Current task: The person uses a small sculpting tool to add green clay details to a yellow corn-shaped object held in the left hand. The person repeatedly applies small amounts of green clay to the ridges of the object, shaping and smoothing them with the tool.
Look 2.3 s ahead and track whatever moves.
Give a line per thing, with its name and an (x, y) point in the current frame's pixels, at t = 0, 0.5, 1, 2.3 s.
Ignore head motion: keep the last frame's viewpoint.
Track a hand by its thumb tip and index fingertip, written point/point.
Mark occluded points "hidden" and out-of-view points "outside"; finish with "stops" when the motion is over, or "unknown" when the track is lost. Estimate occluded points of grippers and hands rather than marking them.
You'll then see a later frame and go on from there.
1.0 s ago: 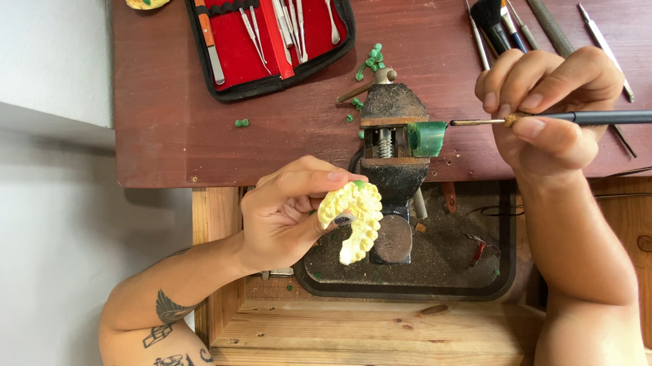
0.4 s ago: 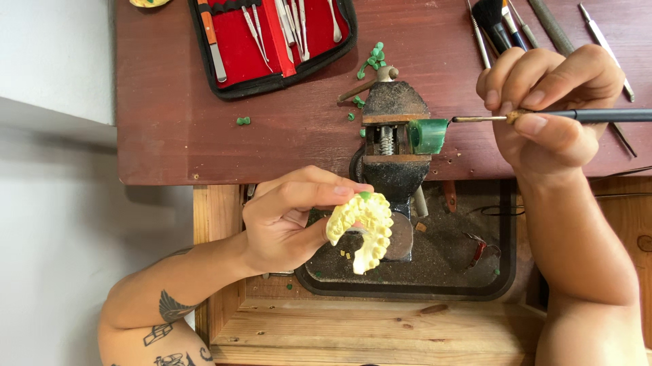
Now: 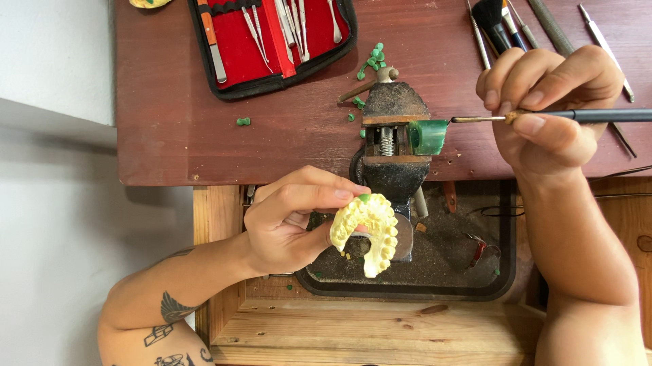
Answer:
yellow dental arch model: (375, 223) (378, 223) (381, 222) (390, 219)
black-handled sculpting tool with metal tip: (567, 116) (568, 116) (569, 117) (499, 227)
left hand: (348, 226)/(345, 200) (350, 233)/(345, 204) (361, 234)/(342, 207) (361, 240)/(348, 214)
right hand: (522, 124)/(538, 104) (524, 124)/(541, 104) (521, 124)/(541, 104) (443, 226)/(463, 217)

